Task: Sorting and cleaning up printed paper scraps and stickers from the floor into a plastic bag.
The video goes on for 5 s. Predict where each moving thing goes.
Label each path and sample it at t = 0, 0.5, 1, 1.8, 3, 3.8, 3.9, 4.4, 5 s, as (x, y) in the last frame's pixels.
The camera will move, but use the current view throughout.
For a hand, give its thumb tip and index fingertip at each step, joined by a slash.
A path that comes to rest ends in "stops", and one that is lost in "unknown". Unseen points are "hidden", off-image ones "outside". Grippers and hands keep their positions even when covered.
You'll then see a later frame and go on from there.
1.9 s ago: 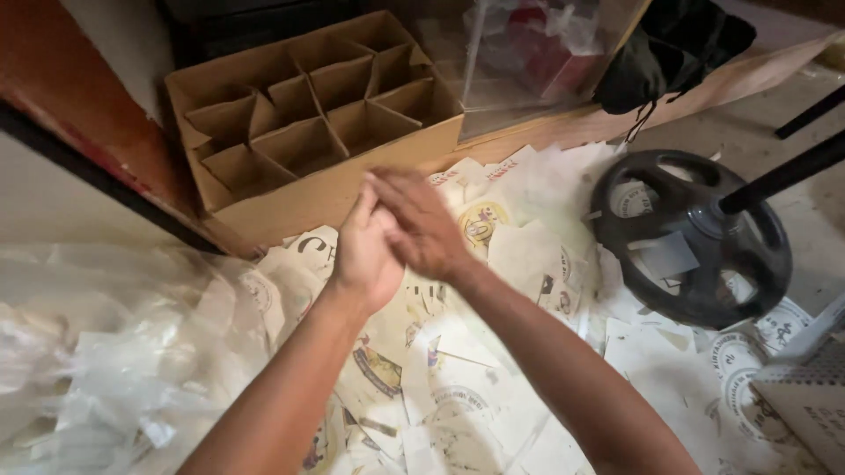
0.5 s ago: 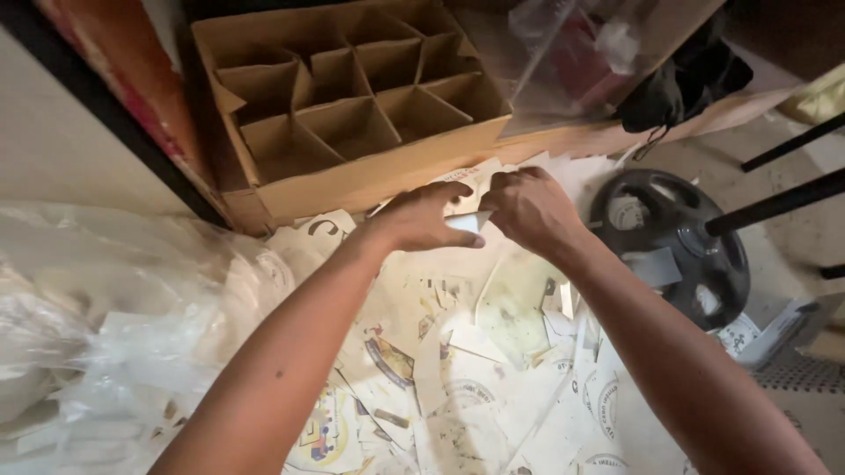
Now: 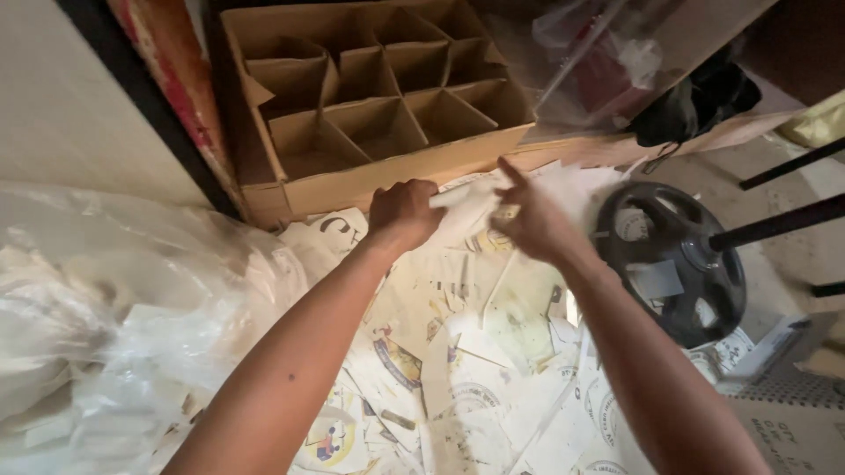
bunch of white translucent paper sheets: (462, 205) (450, 214) (436, 220) (437, 224) (448, 214) (443, 203) (444, 201) (447, 212) (471, 225)
left hand: (445, 211)/(435, 205) (421, 221)/(416, 217) (417, 226)/(412, 221) (416, 219)/(412, 214) (429, 208)/(421, 203) (423, 208)/(420, 204) (423, 208)/(420, 206) (428, 209)/(422, 207) (444, 212)/(438, 204)
right hand: (501, 220)/(506, 192) (528, 228)/(521, 211) (491, 229)/(479, 209) (538, 211)/(535, 202) (480, 303)/(484, 292) (488, 213)/(483, 204) (489, 209)/(488, 205) (535, 213)/(539, 216) (656, 208)/(643, 205)

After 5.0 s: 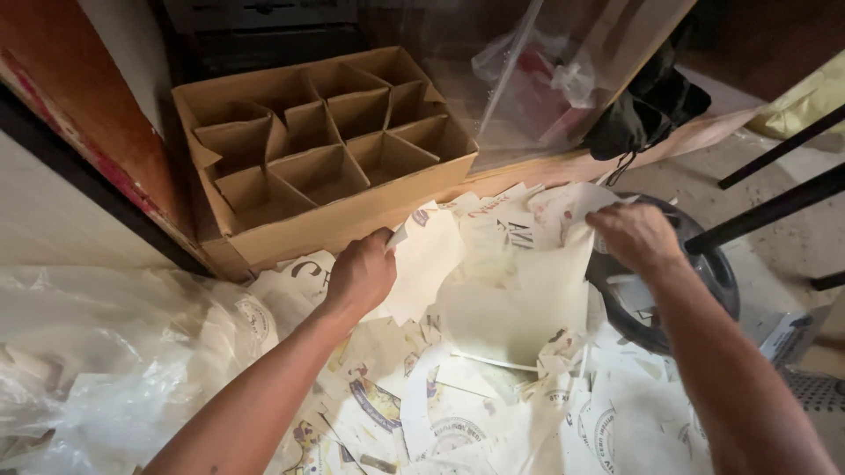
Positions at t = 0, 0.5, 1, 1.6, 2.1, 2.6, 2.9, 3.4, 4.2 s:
bunch of white translucent paper sheets: (422, 261) (418, 253) (458, 253) (466, 248) (514, 239) (605, 180) (502, 192) (443, 177) (488, 194)
left hand: (393, 251)/(388, 244) (388, 244)/(385, 232) (445, 249)/(446, 263) (449, 264)/(468, 263) (459, 252)/(451, 241) (441, 298)/(442, 286) (506, 254)/(492, 240) (496, 263)/(496, 233) (453, 226)/(440, 182)
right hand: (607, 224)/(595, 223) (629, 191)/(621, 180) (485, 282)/(485, 260) (468, 290)/(514, 225) (543, 253)/(536, 244) (645, 211)/(661, 192) (545, 237)/(549, 213) (489, 267)/(498, 215) (516, 238)/(500, 232)

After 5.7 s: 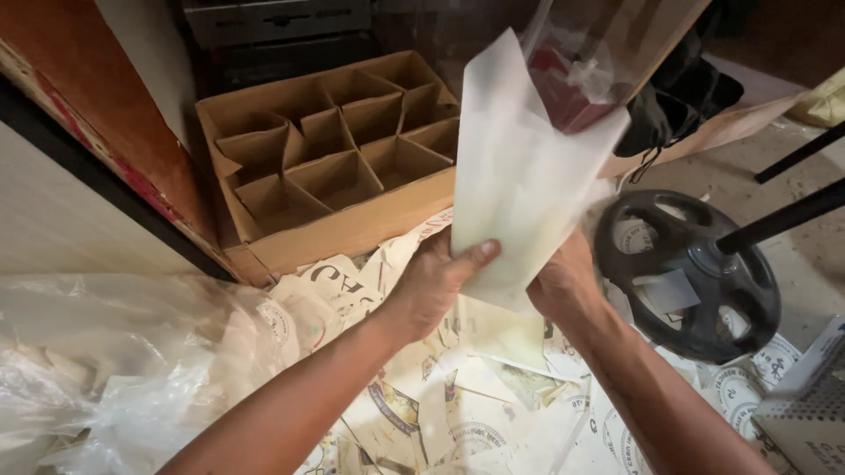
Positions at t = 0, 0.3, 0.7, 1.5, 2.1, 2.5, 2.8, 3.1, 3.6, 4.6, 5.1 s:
bunch of white translucent paper sheets: (522, 185) (511, 178) (517, 169) (476, 283) (463, 229) (459, 226) (467, 237) (400, 230) outside (88, 336) hidden
large clear plastic bag: (119, 376) (119, 376) (119, 376) (119, 376) (119, 376) (119, 376) (119, 376) (119, 376) (119, 376) outside outside
left hand: (496, 246)/(503, 229) (485, 236)/(474, 211) (485, 235)/(481, 212) (472, 259)/(485, 256) (448, 233)/(452, 211) (447, 234)/(450, 204) (451, 228)/(456, 199) (403, 243)/(382, 180) outside (129, 378)/(129, 352) (165, 371)/(162, 344)
right hand: (523, 219)/(519, 206) (530, 218)/(511, 217) (515, 224)/(497, 229) (510, 308)/(480, 289) (489, 278)/(481, 229) (483, 272)/(467, 225) (498, 249)/(482, 214) (430, 285)/(410, 220) outside (28, 375)/outside (76, 463)/outside

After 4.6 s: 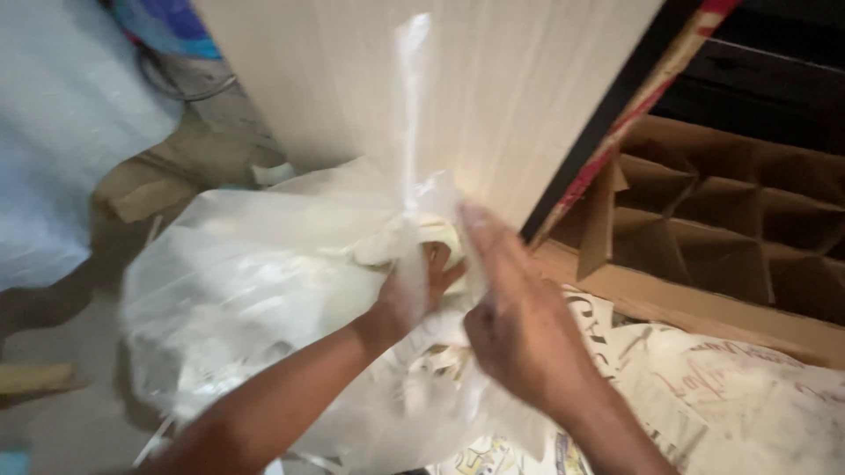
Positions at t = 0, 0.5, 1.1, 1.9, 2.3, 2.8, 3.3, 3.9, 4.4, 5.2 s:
bunch of floral and lettered printed sheets: (720, 383) (720, 383) (720, 383) (720, 383) (720, 383) (720, 383) (720, 383) (736, 418) (786, 469) outside
large clear plastic bag: (310, 317) (322, 317) (333, 369) (305, 317) (402, 280) stops
left hand: (413, 291)/(425, 273) (456, 319)/(471, 300) (453, 320)/(480, 273) (441, 303)/(458, 246) (460, 312)/(447, 287) (761, 440)/(738, 420) (646, 390)/(641, 339) (671, 409)/(661, 385) (711, 430)/(694, 425) outside
right hand: (488, 306)/(467, 205) (454, 385)/(433, 322) (508, 342)/(526, 267) (539, 337)/(531, 286) (584, 362)/(572, 325) (810, 447)/(788, 418) outside/(771, 467) outside/(762, 468) outside outside

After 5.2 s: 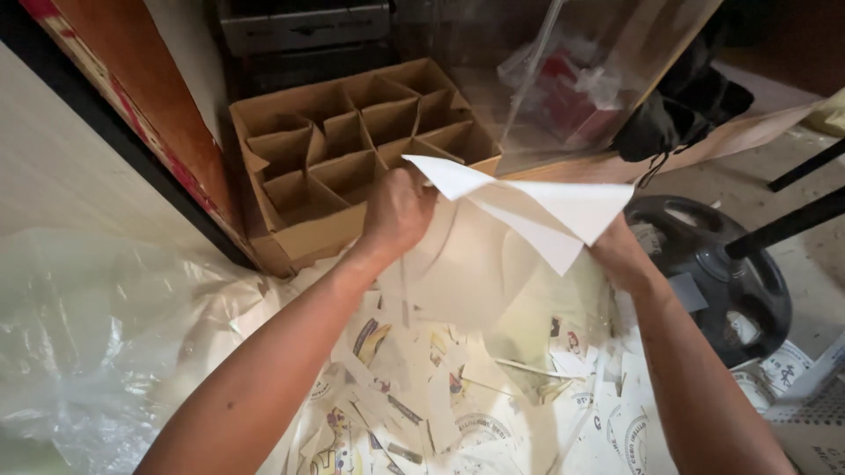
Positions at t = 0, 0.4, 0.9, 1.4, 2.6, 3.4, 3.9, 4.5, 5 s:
bunch of floral and lettered printed sheets: (508, 231) (498, 200) (508, 172) (439, 140) (455, 115) (489, 122) (447, 142) (419, 129) (428, 129)
left hand: (431, 188)/(428, 187) (407, 170)/(411, 163) (396, 182)/(394, 198) (425, 188)/(412, 178) (380, 179)/(380, 184) (428, 212)/(428, 208) (386, 208)/(377, 198) (364, 189)/(360, 198) (366, 189)/(369, 192)
right hand: (569, 224)/(574, 196) (572, 203)/(589, 189) (568, 207)/(563, 207) (407, 266)/(413, 221) (415, 284)/(402, 274) (478, 216)/(497, 201) (386, 271)/(395, 222) (420, 272)/(412, 256) (433, 258)/(430, 249)

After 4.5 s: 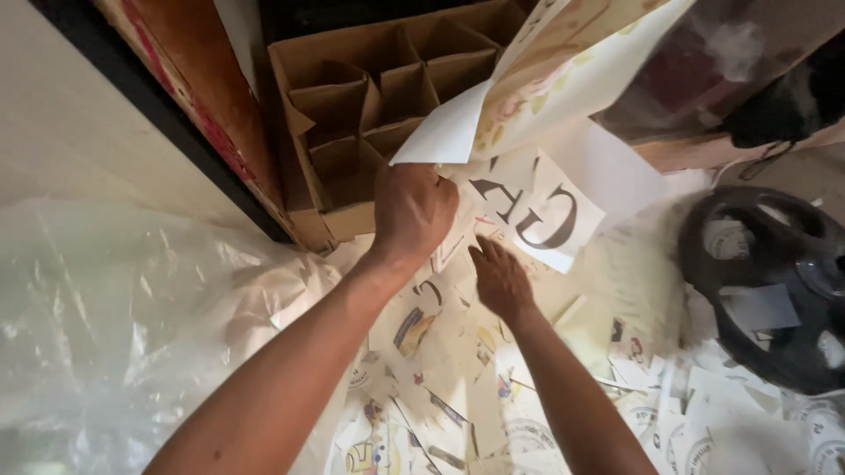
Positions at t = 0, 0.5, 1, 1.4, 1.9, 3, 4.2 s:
bunch of floral and lettered printed sheets: (535, 119) (551, 126) (540, 117) (571, 142) (561, 133) (571, 209) (564, 272)
left hand: (442, 183)/(436, 194) (445, 185)/(449, 189) (433, 174)/(434, 179) (461, 198)/(453, 202) (479, 196)/(473, 184) (515, 242)/(526, 230) (518, 286)/(537, 265)
right hand: (478, 271)/(471, 251) (488, 249)/(485, 237) (506, 244)/(508, 229) (559, 264)/(567, 246) (757, 248)/(744, 228) (557, 316)/(556, 273) (595, 291)/(556, 275)

